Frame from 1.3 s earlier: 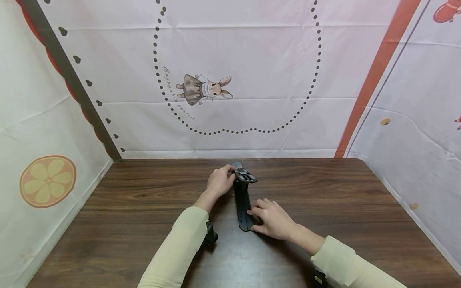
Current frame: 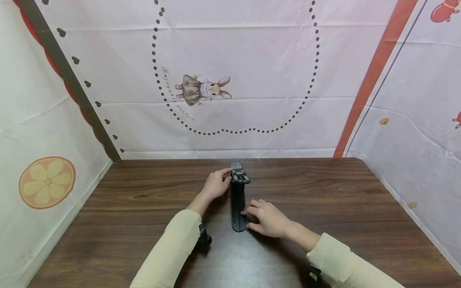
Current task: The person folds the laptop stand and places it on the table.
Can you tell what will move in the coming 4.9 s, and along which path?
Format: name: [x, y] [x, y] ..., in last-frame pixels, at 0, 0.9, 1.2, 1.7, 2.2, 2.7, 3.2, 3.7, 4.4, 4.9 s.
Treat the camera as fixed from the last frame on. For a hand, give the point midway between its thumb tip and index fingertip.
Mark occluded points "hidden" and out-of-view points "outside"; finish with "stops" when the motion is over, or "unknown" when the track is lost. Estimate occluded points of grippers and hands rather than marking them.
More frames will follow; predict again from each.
left hand: [229, 172] [227, 181] [231, 183] [231, 183] [231, 183] [231, 183] [231, 181] [231, 180] [230, 178] [229, 175]
right hand: [241, 220] [247, 186] [244, 185] [242, 185] [242, 185] [241, 185] [241, 182] [242, 181] stops

